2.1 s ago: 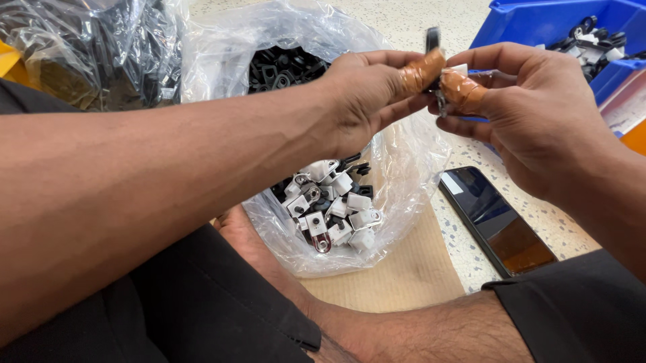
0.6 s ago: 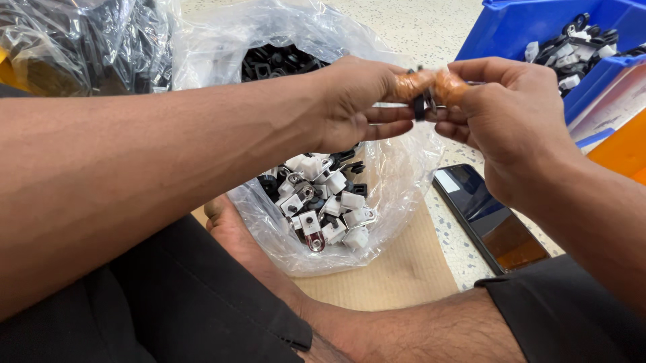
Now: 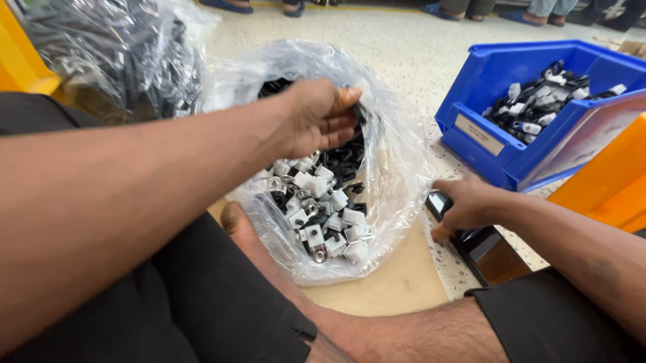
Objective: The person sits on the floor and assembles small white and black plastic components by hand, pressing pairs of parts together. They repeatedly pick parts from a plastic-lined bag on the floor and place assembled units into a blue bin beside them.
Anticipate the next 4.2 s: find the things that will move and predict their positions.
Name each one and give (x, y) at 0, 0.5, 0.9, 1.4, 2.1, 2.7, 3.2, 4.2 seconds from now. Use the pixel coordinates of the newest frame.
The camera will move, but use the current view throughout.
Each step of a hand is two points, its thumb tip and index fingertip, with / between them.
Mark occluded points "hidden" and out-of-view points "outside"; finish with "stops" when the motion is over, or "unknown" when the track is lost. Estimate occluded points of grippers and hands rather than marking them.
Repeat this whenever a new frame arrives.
black smartphone: (478, 243) (544, 267) (544, 267) (544, 267) hidden hidden hidden hidden
white block with metal tab: (355, 94) (339, 125) outside outside (278, 86) (373, 88) (356, 122) (371, 128)
black plastic loop link: (359, 110) (334, 146) (303, 76) outside (270, 113) (376, 111) (344, 130) (367, 143)
left hand: (359, 89)/(357, 102) (334, 122)/(336, 130) outside outside (258, 84)/(272, 83) (357, 89)/(377, 75) (337, 94)/(351, 115) (367, 109)/(380, 121)
right hand: (432, 238)/(429, 183) (491, 257)/(491, 192) unknown

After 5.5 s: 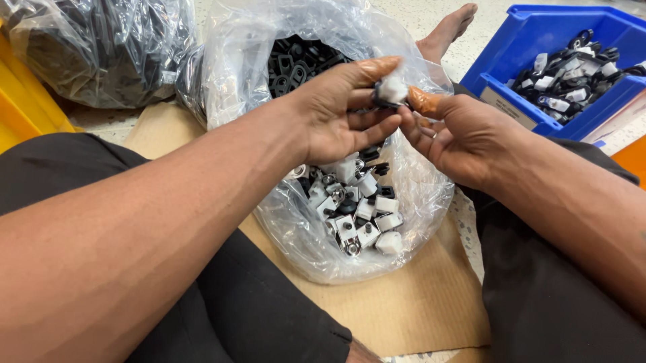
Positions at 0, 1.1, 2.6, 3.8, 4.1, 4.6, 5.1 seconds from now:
black plastic loop link: (383, 102) (418, 123) hidden hidden hidden hidden hidden
white block with metal tab: hidden hidden (361, 139) (427, 94) (414, 126) (435, 82) (412, 75)
black plastic loop link: hidden hidden (336, 103) (403, 79) (426, 104) (421, 100) (404, 97)
left hand: (403, 80)/(402, 105) (419, 113)/(422, 115) (337, 113)/(338, 87) (403, 92)/(408, 92) (420, 118)/(425, 92) (420, 74)/(412, 100) (403, 83)/(407, 70)
right hand: (421, 102)/(409, 106) (416, 88)/(407, 88) (364, 145)/(359, 136) (437, 101)/(419, 89) (431, 121)/(409, 119) (443, 95)/(429, 80) (430, 98)/(412, 97)

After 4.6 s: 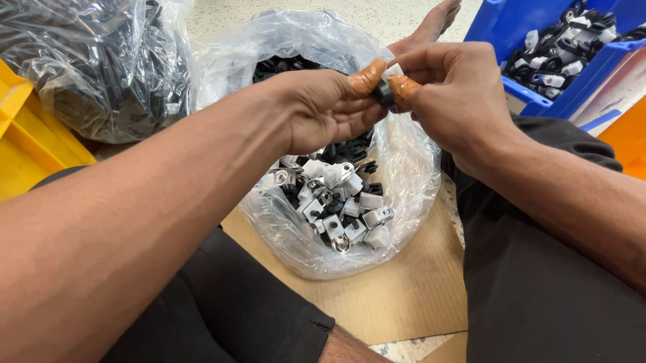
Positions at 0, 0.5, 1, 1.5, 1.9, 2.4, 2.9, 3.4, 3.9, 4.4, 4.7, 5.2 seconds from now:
white block with metal tab: (394, 76) (372, 72) (372, 97) (399, 92) (408, 94) (404, 123) (374, 116) (376, 74) (388, 71) (397, 73) (402, 65) hidden
black plastic loop link: (384, 94) (368, 93) (368, 115) (391, 110) (401, 112) (392, 133) (364, 128) (367, 88) (403, 100) (411, 102) (408, 96) hidden
left hand: (378, 70)/(379, 95) (364, 81)/(370, 67) (365, 85)/(374, 97) (392, 73)/(401, 85) (403, 74)/(411, 88) (395, 92)/(402, 110) (387, 92)/(381, 108) (382, 91)/(376, 74) (395, 84)/(406, 90) (400, 79)/(408, 89) (417, 85)/(417, 91) (328, 130)/(327, 105)
right hand: (400, 87)/(386, 74) (389, 91)/(376, 92) (413, 84)/(392, 78) (412, 83)/(397, 74) (418, 73)/(405, 72) (414, 80)/(396, 81) (395, 83)/(386, 89) (411, 80)/(398, 91) (412, 70)/(398, 76) (411, 65)/(401, 60) (426, 63)/(413, 63) (468, 50)/(455, 58)

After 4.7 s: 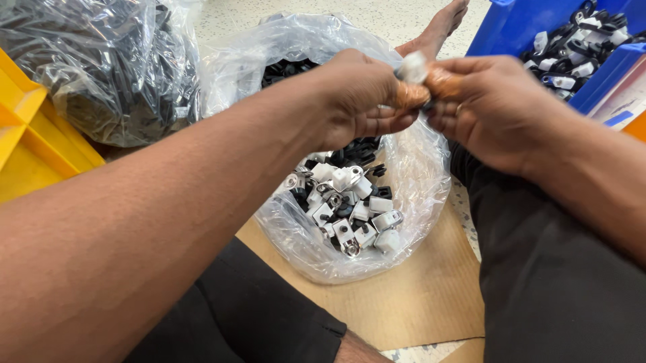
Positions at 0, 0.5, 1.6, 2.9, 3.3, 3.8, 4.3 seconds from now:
white block with metal tab: hidden hidden (320, 129) (381, 87) (387, 77) (397, 76) (391, 83)
black plastic loop link: hidden hidden (328, 104) (337, 114) (355, 65) (385, 59) (377, 94)
left hand: (430, 87)/(429, 94) (336, 133)/(335, 108) (329, 117)/(329, 105) (347, 96)/(353, 105) (364, 80)/(365, 78) (379, 82)/(382, 66) (380, 70)/(381, 102)
right hand: (438, 65)/(424, 65) (479, 52)/(466, 60) (439, 79)/(433, 85) (379, 105)/(373, 77) (383, 90)/(382, 64) (409, 73)/(386, 72) (394, 91)/(391, 80)

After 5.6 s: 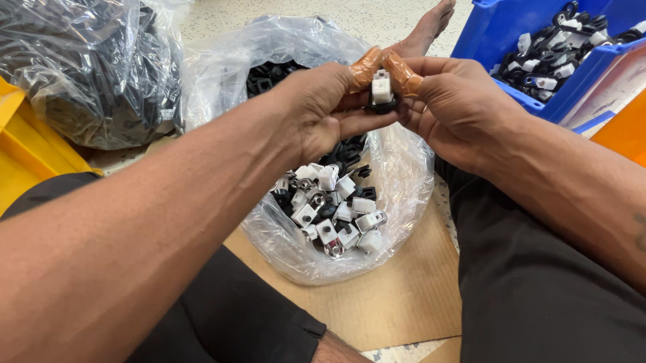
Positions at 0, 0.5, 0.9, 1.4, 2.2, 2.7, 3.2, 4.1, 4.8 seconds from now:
white block with metal tab: (382, 88) (396, 96) (385, 123) (364, 85) (381, 89) (380, 77) hidden hidden hidden
black plastic loop link: (382, 106) (387, 112) (376, 135) (384, 128) (398, 116) (397, 102) hidden hidden hidden
white block with metal tab: hidden hidden hidden hidden hidden hidden hidden (316, 125) (393, 73)
left hand: (377, 64)/(388, 83) (388, 75)/(395, 88) (383, 98)/(386, 109) (386, 83)/(383, 92) (382, 92)/(394, 103) (391, 82)/(397, 94) (324, 65)/(324, 72) (323, 112)/(320, 95) (320, 43)/(322, 80)
right hand: (397, 70)/(381, 69) (399, 66)/(383, 67) (387, 80)/(375, 81) (392, 90)/(381, 87) (392, 83)/(379, 83) (408, 70)/(386, 71) outside/(519, 18) (464, 38)/(448, 55) (394, 82)/(387, 74)

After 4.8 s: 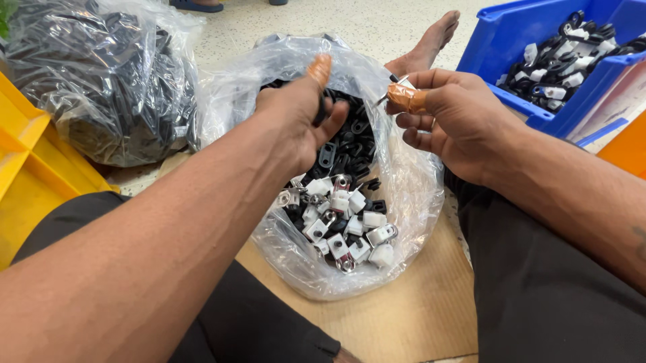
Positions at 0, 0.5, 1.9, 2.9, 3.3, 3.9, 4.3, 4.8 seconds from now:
white block with metal tab: (400, 88) (390, 97) (415, 82) (392, 100) (415, 95) (406, 131) (373, 119) (371, 93)
black plastic loop link: (322, 109) (362, 111) (395, 107) (392, 120) (408, 113) (395, 142) (363, 129) (391, 114)
left hand: (328, 62)/(330, 95) (366, 97)/(366, 110) (394, 92)/(391, 93) (391, 92)/(408, 97) (402, 73)/(415, 81) (405, 105)/(411, 118) (377, 95)/(380, 115) (401, 85)/(420, 85)
right hand: (401, 97)/(394, 89) (387, 116)/(384, 90) (425, 90)/(409, 81) (416, 78)/(402, 90) (425, 84)/(407, 78) (402, 90)/(389, 90) (392, 106)/(384, 111) (403, 88)/(393, 101)

